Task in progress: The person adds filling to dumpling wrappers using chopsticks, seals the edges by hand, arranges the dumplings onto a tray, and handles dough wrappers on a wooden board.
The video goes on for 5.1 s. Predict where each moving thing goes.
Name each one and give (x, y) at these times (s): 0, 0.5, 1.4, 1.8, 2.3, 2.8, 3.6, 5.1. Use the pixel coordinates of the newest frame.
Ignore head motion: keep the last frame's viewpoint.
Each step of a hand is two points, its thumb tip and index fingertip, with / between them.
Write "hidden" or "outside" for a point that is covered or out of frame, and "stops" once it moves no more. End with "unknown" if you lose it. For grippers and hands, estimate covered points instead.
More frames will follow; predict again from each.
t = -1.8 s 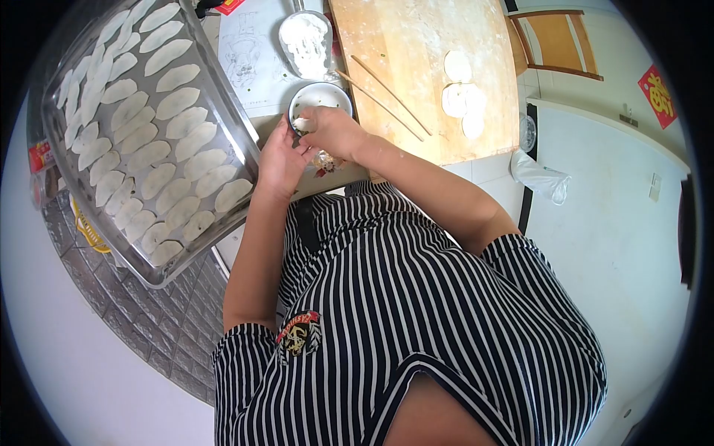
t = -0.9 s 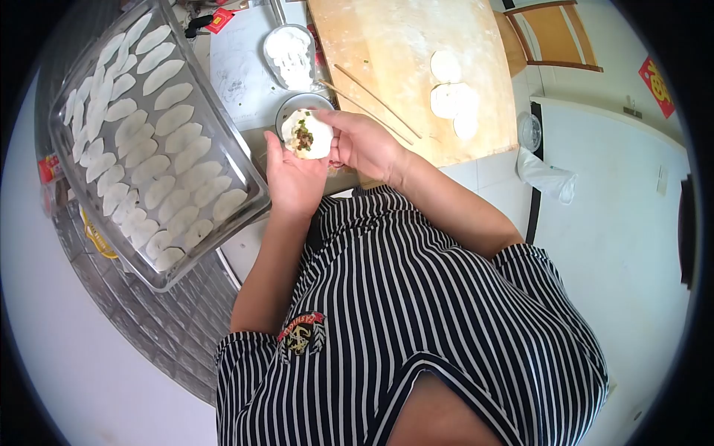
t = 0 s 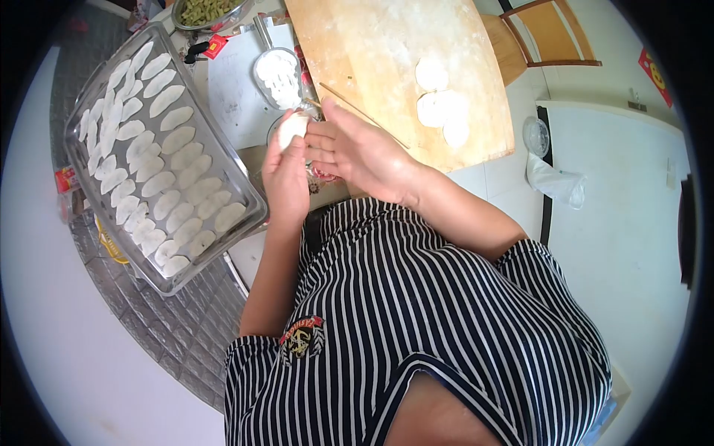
small white enamel bowl: (292, 132) (292, 132) (292, 132) (292, 132) (292, 132) (297, 139) (315, 133) (296, 176)
dumpling wrapper with filling: (292, 130) (305, 158) (222, 145) (114, 107) hidden hidden hidden hidden
round dough wrapper: (456, 133) (456, 133) (456, 133) (456, 133) (452, 130) (426, 117) (365, 125) (294, 176)
left hand: (301, 141)/(297, 115) (304, 156)/(308, 141) (224, 152)/(229, 142) (123, 105)/(113, 106) (269, 166)/(259, 156) (297, 110)/(295, 102) (295, 124)/(302, 125) (270, 126)/(285, 136)
right hand: (329, 104)/(302, 123) (311, 145)/(313, 146) (298, 123)/(294, 125) (418, 114)/(417, 115) (458, 125)/(462, 129) (436, 113)/(429, 111) (377, 120)/(364, 115) (329, 172)/(296, 173)

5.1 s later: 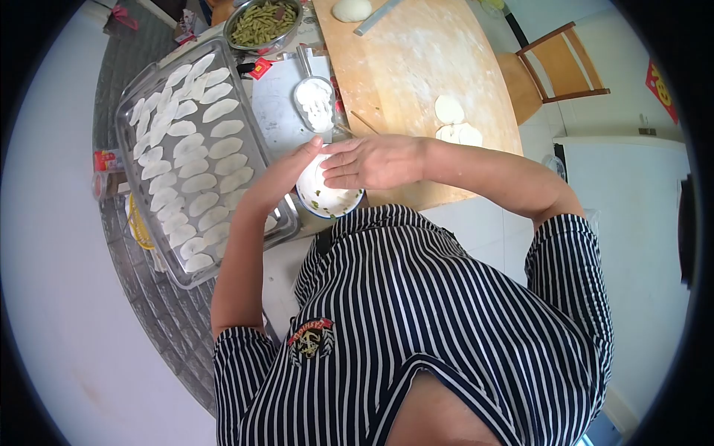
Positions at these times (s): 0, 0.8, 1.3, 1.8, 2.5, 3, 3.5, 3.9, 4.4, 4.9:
small white enamel bowl: (330, 184) (340, 159) (343, 174) (336, 162) (346, 157) (352, 162) (352, 156) stops
round dough wrapper: (330, 182) (338, 176) (351, 184) (341, 177) (349, 186) (357, 180) (373, 183) (394, 128) (361, 157) (345, 170)
left hand: (315, 137)/(323, 150) (325, 121)/(335, 137) (331, 132)/(343, 153) (322, 124)/(335, 144) (332, 120)/(345, 138) (338, 129)/(357, 143) (330, 127)/(357, 138) (317, 126)/(339, 131) (330, 125)/(341, 127) (319, 131)/(336, 124)
right hand: (359, 182)/(332, 180) (351, 177)/(327, 175) (352, 170)/(338, 182) (340, 194)/(333, 174) (341, 187)/(347, 174) (344, 190)/(366, 178) (359, 165)/(371, 165) (402, 99)/(385, 116) (370, 168)/(356, 157) (350, 167)/(339, 160)

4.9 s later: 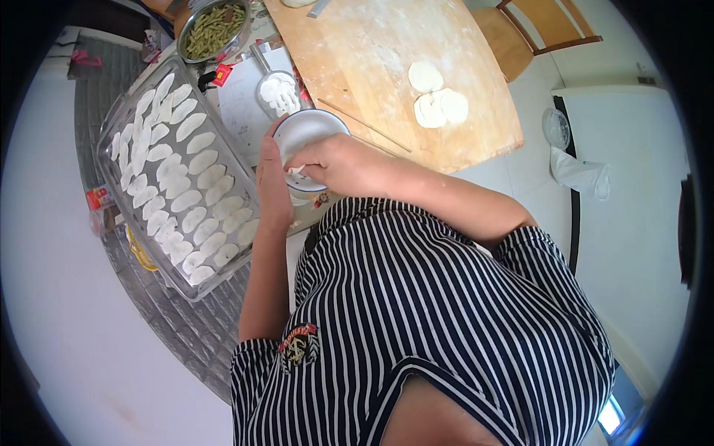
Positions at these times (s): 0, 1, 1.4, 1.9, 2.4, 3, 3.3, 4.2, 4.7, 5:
small white enamel bowl: (311, 149) (342, 141) (351, 146) (359, 141) (352, 144) (340, 168) (287, 198) (269, 215) (292, 195) (296, 142)
round dough wrapper: (298, 174) hidden hidden hidden (366, 167) (348, 142) (339, 132) (182, 126) hidden hidden
left hand: (264, 138)/(288, 123) (295, 125)/(324, 117) (312, 119)/(328, 115) (315, 122)/(332, 112) (310, 124)/(328, 118) (295, 152)/(325, 154) (254, 193)/(283, 185) (235, 216)/(263, 201) (262, 195)/(283, 185) (268, 142)/(286, 136)
right hand: (307, 167)/(295, 162) (324, 137)/(321, 132) (355, 147)/(341, 140) (347, 138)/(338, 135) (369, 162)/(362, 162) (384, 170)/(374, 169) (347, 123)/(337, 119) (181, 113)/(179, 116) (395, 47)/(393, 49) (468, 114)/(463, 112)

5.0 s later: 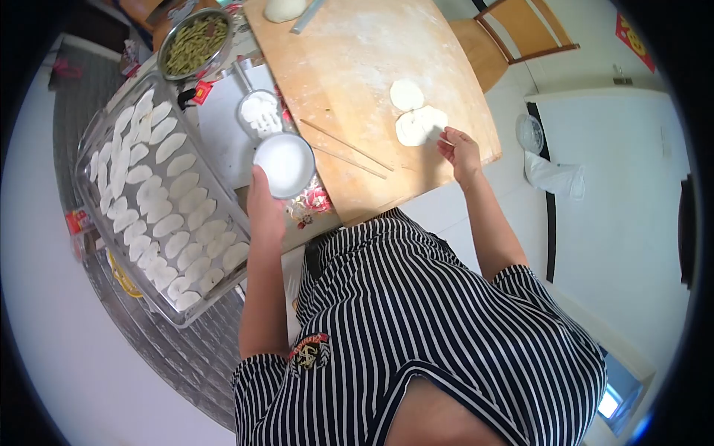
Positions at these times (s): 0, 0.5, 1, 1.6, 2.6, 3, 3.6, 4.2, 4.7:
small white enamel bowl: (283, 165) (248, 139) (208, 104) stops
round dough wrapper: (431, 120) (431, 120) (412, 125) (403, 95) stops
round dough wrapper: hidden hidden hidden (427, 126) (439, 129) (429, 116) (320, 113) (298, 198) (286, 201)
left hand: (255, 166)/(272, 159) (223, 146)/(229, 140) (193, 119)/(202, 118) (214, 125)/(215, 130) (297, 189)/(289, 182) (299, 199)/(293, 190) (278, 228)/(276, 219) (267, 183)/(298, 170) (276, 193)/(287, 183)
right hand: (449, 130)/(444, 128) (457, 128)/(450, 126) (419, 111)/(414, 113) (413, 86)/(424, 88) (445, 143)/(449, 142) (445, 112)/(437, 110) (336, 126)/(328, 121) (304, 178)/(298, 182) (346, 151)/(353, 145)

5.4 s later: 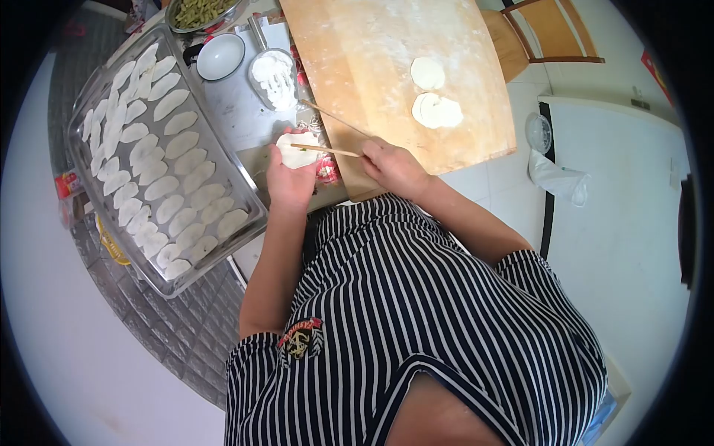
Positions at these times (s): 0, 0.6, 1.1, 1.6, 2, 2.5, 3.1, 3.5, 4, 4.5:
round dough wrapper: (298, 149) (273, 159) (288, 158) (286, 157) (261, 188) (257, 221) (243, 232) stops
wooden chopstick: (338, 152) (363, 96) (344, 135) (358, 148) (382, 76) stops
wooden chopstick: (347, 124) (347, 124) (333, 138) (346, 166) (379, 76) (362, 116) stops
left hand: (270, 144)/(291, 128) (248, 158)/(265, 141) (264, 155)/(282, 138) (259, 150)/(274, 135) (236, 185)/(246, 168) (233, 222)/(239, 204) (219, 230)/(226, 215) stops
right hand: (363, 160)/(366, 155) (374, 108)/(380, 99) (355, 152)/(363, 149) (360, 169)/(369, 184) (383, 92)/(394, 97) (276, 120)/(270, 116) (265, 114)/(262, 111) (245, 122)/(247, 118) (232, 124)/(235, 120) (258, 144)/(262, 140)

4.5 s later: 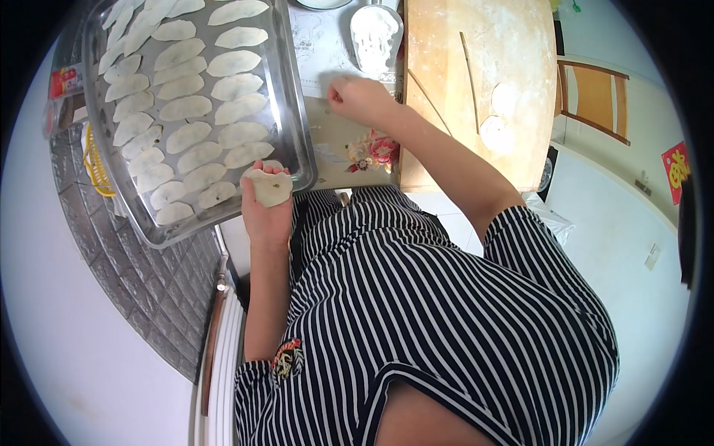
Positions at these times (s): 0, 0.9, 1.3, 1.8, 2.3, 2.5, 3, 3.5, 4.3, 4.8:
round dough wrapper: (270, 187) (282, 175) (286, 173) (310, 172) (274, 180) (276, 180) (276, 180) (292, 174) (337, 170) (352, 169)
left hand: (244, 178)/(259, 162) (256, 167)/(275, 150) (259, 165)/(280, 149) (287, 152)/(309, 146) (250, 167)/(271, 154) (250, 169)/(270, 155) (251, 168)/(272, 155) (265, 157)/(289, 149) (321, 143)/(348, 150) (334, 143)/(359, 146)
right hand: (332, 96)/(335, 93) (331, 112)/(331, 103) (328, 124)/(327, 116) (316, 159)/(318, 155) (363, 143)/(365, 139) (351, 147)/(357, 142) (337, 127)/(337, 120) (329, 154)/(331, 143) (430, 151)/(432, 148) (428, 151)/(432, 151)

